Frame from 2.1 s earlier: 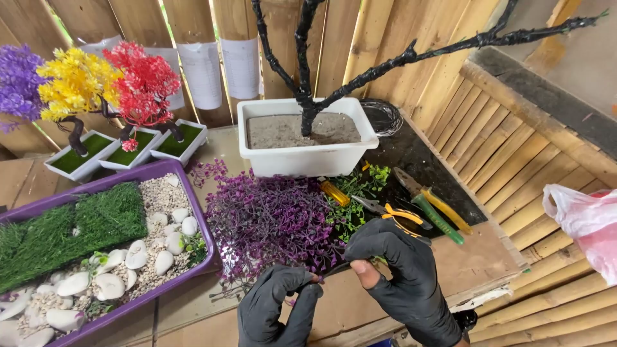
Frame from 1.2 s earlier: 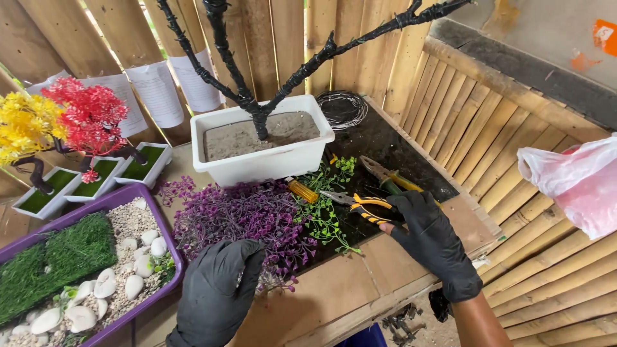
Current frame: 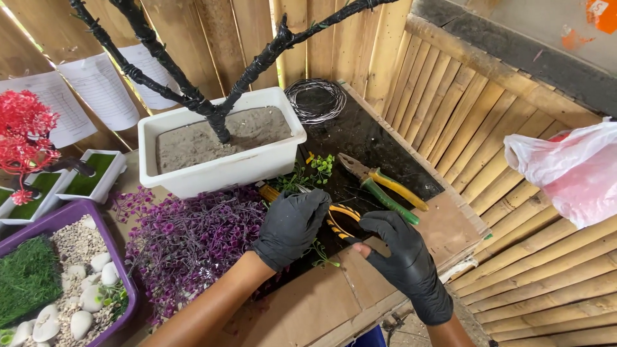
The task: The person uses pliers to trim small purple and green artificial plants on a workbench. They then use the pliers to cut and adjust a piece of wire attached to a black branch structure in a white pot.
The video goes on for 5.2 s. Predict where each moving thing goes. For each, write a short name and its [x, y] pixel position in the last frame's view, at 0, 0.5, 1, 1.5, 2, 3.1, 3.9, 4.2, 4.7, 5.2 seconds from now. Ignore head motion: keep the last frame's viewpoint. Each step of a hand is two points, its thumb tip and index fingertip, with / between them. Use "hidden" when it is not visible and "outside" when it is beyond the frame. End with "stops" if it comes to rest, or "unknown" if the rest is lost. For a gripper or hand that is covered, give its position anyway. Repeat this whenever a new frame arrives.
orange and black needle-nose pliers: [333, 213] [333, 213] [333, 213] [322, 231] stops
left hand: [324, 206]/[326, 200] [318, 202]/[321, 197] [320, 205]/[323, 195] [313, 207]/[317, 193] [318, 206]/[318, 204] [350, 190]/[353, 183] [354, 180]/[351, 175] [336, 183]/[335, 177] [335, 177]/[340, 171] [343, 187]/[355, 179]
right hand: [355, 244]/[362, 224] [335, 251]/[338, 234] [384, 225]/[381, 216] [369, 237]/[367, 235] [359, 225]/[360, 216] [387, 207]/[399, 194] [389, 205]/[398, 195] [390, 207]/[403, 196] [398, 207]/[410, 193] [385, 208]/[397, 189]

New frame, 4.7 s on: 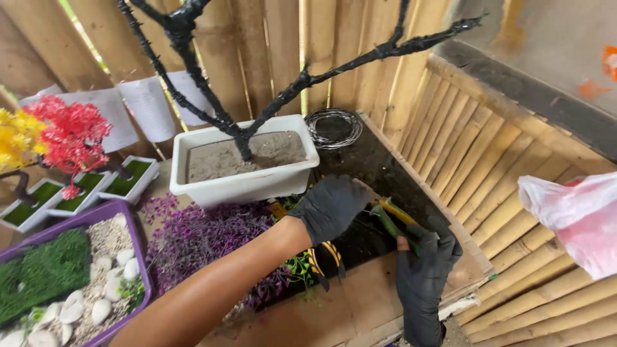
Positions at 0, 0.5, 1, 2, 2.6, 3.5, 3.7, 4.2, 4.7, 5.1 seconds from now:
short thin dark wire piece: hidden hidden hidden hidden [374, 228] [330, 191] [288, 177] [241, 92] [248, 93] [258, 107]
left hand: [343, 202]/[348, 197] [350, 213]/[362, 206] [358, 207]/[367, 203] [358, 213]/[358, 207] [363, 220]/[364, 210] [317, 189]/[311, 189] [274, 173]/[266, 179] [226, 114]/[229, 99] [235, 120]/[241, 101] [239, 124]/[244, 104]
right hand: [400, 238]/[413, 226] [388, 237]/[401, 221] [409, 229]/[421, 230] [393, 234]/[397, 225] [390, 233]/[394, 227] [359, 192]/[359, 192] [306, 174]/[306, 168] [270, 126]/[270, 118] [263, 123]/[259, 114] [271, 117]/[267, 114]

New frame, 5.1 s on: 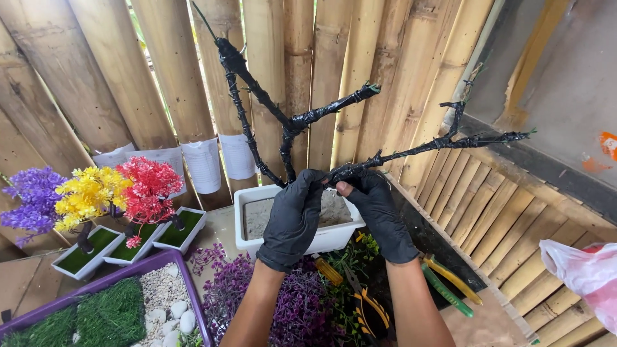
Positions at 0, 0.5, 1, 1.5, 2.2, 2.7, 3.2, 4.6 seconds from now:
orange and black needle-nose pliers: [363, 297] [363, 297] [363, 297] [363, 297] [363, 297] [363, 297] [363, 295] [422, 229]
short thin dark wire piece: [331, 175] [333, 155] [335, 178] [331, 179] [340, 189] [354, 244] [365, 259] [377, 258]
left hand: [317, 189]/[324, 174] [319, 173]/[323, 164] [327, 181]/[329, 172] [323, 177]/[324, 169] [312, 199]/[314, 194] [328, 248]/[332, 236] [329, 261]/[331, 245] [359, 251]/[357, 254]
right hand: [338, 182]/[333, 180] [349, 179]/[352, 178] [344, 182]/[338, 171] [344, 177]/[341, 172] [435, 188]/[433, 194] [432, 291]/[442, 273] [360, 325]/[370, 315] [399, 256]/[402, 247]

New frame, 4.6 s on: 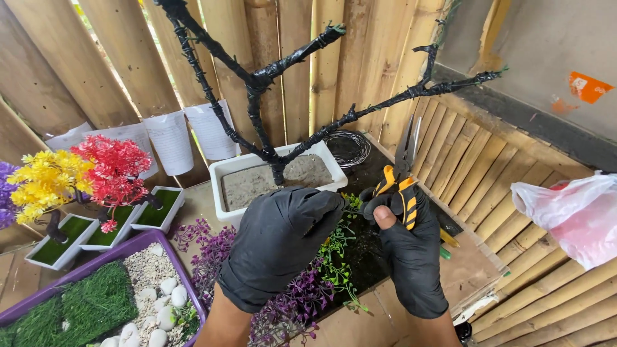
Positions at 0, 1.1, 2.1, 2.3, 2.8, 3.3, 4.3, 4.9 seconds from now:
orange and black needle-nose pliers: [398, 180] [307, 132] [302, 164] [297, 162] [296, 164] [298, 166] [301, 169] [289, 160]
short thin dark wire piece: [354, 211] [264, 147] [271, 147] [273, 149] [272, 150] [271, 147] stops
left hand: [337, 206]/[334, 210] [241, 170]/[249, 145] [253, 164]/[263, 147] [257, 164]/[258, 148] [257, 166]/[259, 149] [255, 164]/[260, 147] stops
right hand: [377, 208]/[380, 200] [321, 153]/[304, 153] [318, 180]/[305, 180] [310, 184]/[300, 186] [306, 183]/[294, 174] [310, 189]/[304, 179] [311, 189]/[311, 174] [300, 178]/[285, 184]

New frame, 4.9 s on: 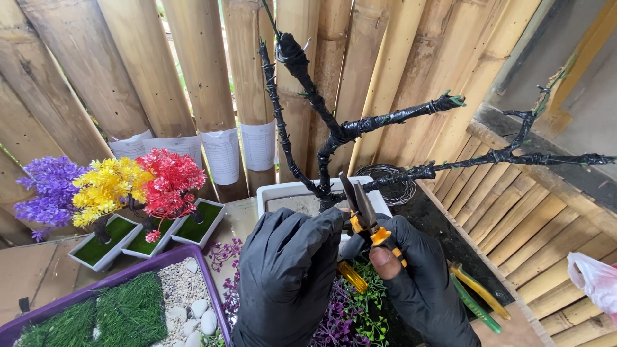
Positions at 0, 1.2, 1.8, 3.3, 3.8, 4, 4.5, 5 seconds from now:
right hand: [375, 246]/[350, 242] [373, 252]/[372, 225] [374, 251]/[360, 245] [379, 262]/[394, 224] [372, 251]/[357, 247] [373, 249]/[363, 235] [375, 248]/[362, 235] [379, 260]/[377, 228]

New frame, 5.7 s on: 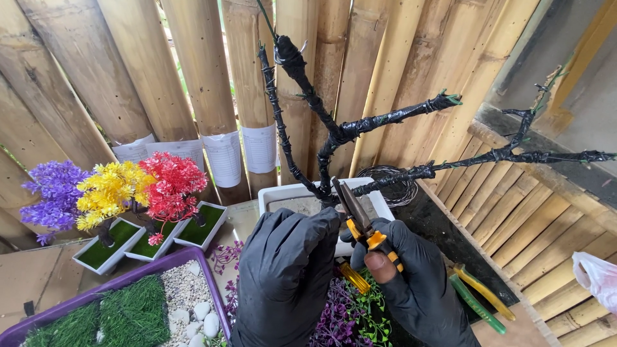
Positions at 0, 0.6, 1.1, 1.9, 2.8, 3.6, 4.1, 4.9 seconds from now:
right hand: [372, 255]/[360, 241] [376, 269]/[390, 226] [375, 262]/[389, 228] [373, 256]/[361, 237] [371, 255]/[375, 254] [374, 265]/[384, 224] [372, 255]/[372, 253] [374, 258]/[367, 229]

